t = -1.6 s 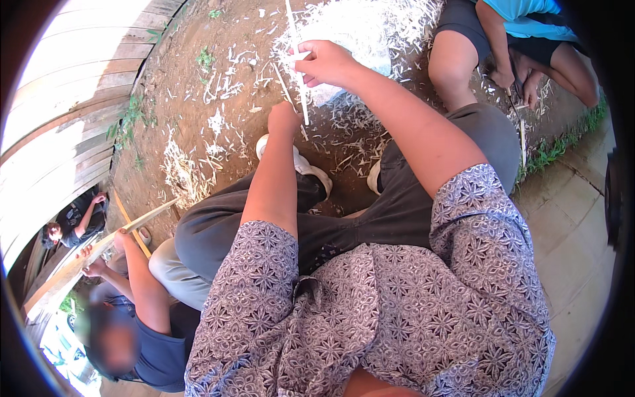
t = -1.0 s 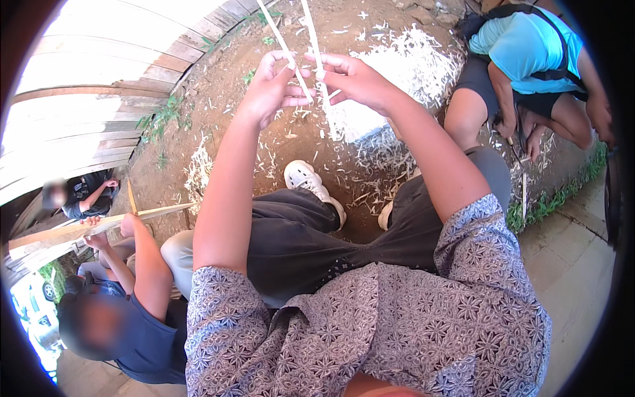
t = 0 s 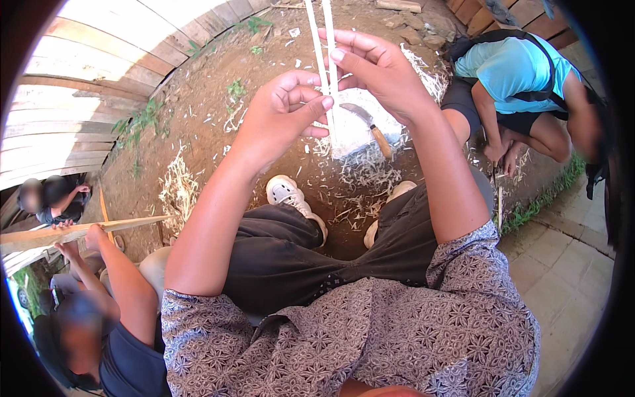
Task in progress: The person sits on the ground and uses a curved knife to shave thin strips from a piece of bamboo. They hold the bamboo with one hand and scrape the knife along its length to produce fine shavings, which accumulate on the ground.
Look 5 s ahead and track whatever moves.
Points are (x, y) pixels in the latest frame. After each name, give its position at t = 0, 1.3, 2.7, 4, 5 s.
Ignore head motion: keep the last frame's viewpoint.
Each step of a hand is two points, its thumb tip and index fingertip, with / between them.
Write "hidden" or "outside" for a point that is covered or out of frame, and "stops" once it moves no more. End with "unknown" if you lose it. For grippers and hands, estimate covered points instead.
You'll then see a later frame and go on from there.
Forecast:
thin pale bamboo strip: (319, 60) (316, 54) (299, 86) (300, 83) (305, 80)
thin pale bamboo strip: (331, 60) (323, 54) (305, 88) (306, 84) (312, 85)
left hand: (330, 100)/(326, 86) (326, 106)/(321, 98) (292, 70)/(295, 64) (295, 69)/(304, 66) (318, 79)/(298, 27)
right hand: (333, 53)/(318, 36) (326, 63)/(317, 49) (308, 104)/(299, 96) (313, 98)/(301, 90) (346, 116)/(341, 122)

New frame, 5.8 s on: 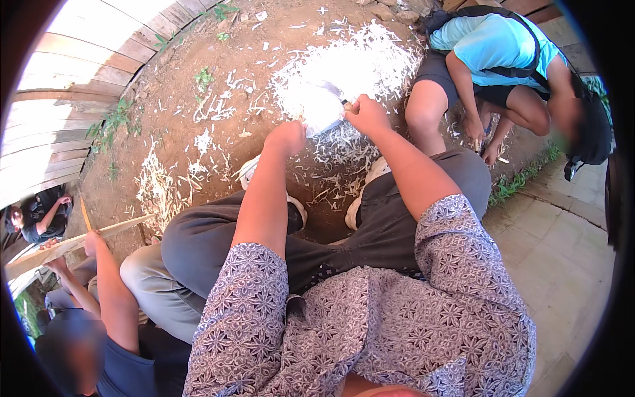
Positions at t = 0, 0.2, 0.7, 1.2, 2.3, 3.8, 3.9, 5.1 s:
curved knife with wooden handle: (343, 101) (347, 100) (324, 133) (324, 127) (320, 124) (312, 120) (313, 119) (320, 125)
thin pale bamboo strip: (302, 107) (307, 113) (308, 102) (311, 97) (309, 99) (306, 97) (306, 95) (306, 101)
left hand: (305, 128)/(296, 135) (308, 127)/(303, 137) (313, 121)/(311, 132) (316, 119)/(316, 127) (314, 122)/(310, 126) (306, 114)/(305, 120) (306, 113)/(304, 120) (312, 128)/(306, 134)
right hand: (345, 112)/(357, 106) (350, 114)/(359, 101) (334, 138)/(329, 122) (337, 136)/(330, 122) (334, 136)/(329, 123) (325, 134)/(320, 119) (325, 134)/(320, 120) (328, 135)/(330, 127)

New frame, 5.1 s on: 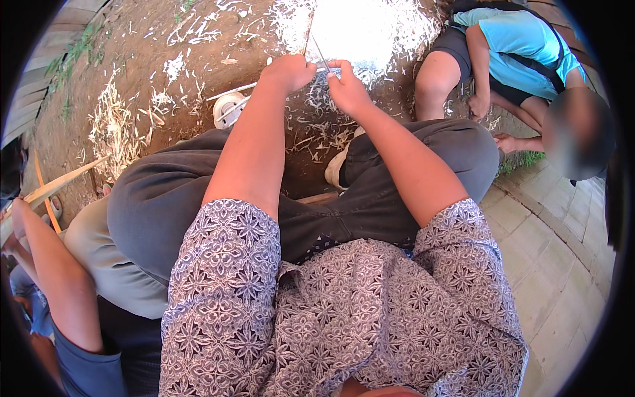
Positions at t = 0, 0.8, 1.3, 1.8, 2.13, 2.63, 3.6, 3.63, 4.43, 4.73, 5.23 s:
curved knife with wooden handle: (324, 64) (323, 63) (324, 64) (323, 66) (322, 63) (322, 64) (333, 36) (341, 28) outside outside outside
thin pale bamboo strip: (309, 36) (308, 35) (308, 37) (305, 46) (305, 46) (305, 46) (309, 36) (311, 32) (352, 26) (357, 20) (357, 41)
left hand: (309, 66)/(298, 73) (308, 68)/(298, 73) (308, 66)/(297, 72) (307, 68)/(299, 73) (307, 68)/(299, 74) (307, 68)/(298, 74) (306, 57)/(296, 65) (309, 50)/(298, 59) outside/(363, 2) outside (371, 2)/(368, 2)
right hand: (329, 77)/(331, 69) (327, 71)/(329, 68) (327, 72)/(330, 69) (326, 76)/(330, 71) (326, 72)/(327, 71) (325, 71)/(327, 69) (332, 46)/(333, 49) (336, 38)/(337, 43) outside outside outside

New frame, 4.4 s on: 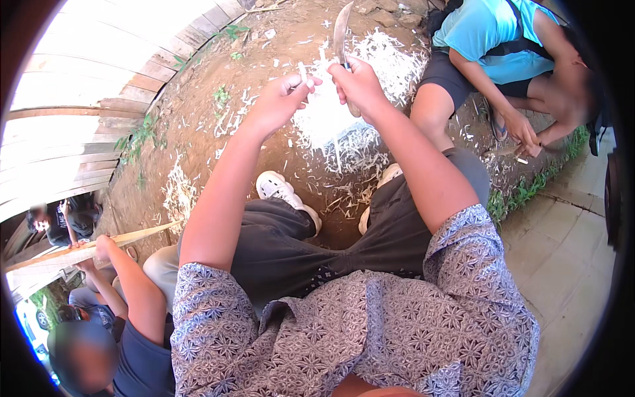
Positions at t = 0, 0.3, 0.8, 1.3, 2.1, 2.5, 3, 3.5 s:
curved knife with wooden handle: (342, 58) (339, 52) (329, 54) (343, 52) (334, 84) (351, 93) (340, 113) (327, 101)
thin pale bamboo strip: (316, 107) (314, 103) (317, 120) (302, 92) (287, 81) (321, 94) (313, 91) (312, 91)
thin pale bamboo strip: (329, 104) (324, 103) (314, 106) (321, 99) hidden hidden hidden hidden
left hand: (312, 83)/(319, 83) (308, 84)/(314, 76) (313, 87)/(315, 85) (298, 75)/(301, 70) (263, 62)/(267, 56) (303, 78)/(307, 71) (300, 81)/(292, 80) (309, 84)/(293, 87)
right hand: (329, 69)/(330, 74) (328, 59)/(330, 66) (316, 59)/(316, 65) (327, 57)/(327, 59) (325, 90)/(325, 95) (345, 96)/(345, 102) (341, 120)/(338, 103) (326, 109)/(327, 102)

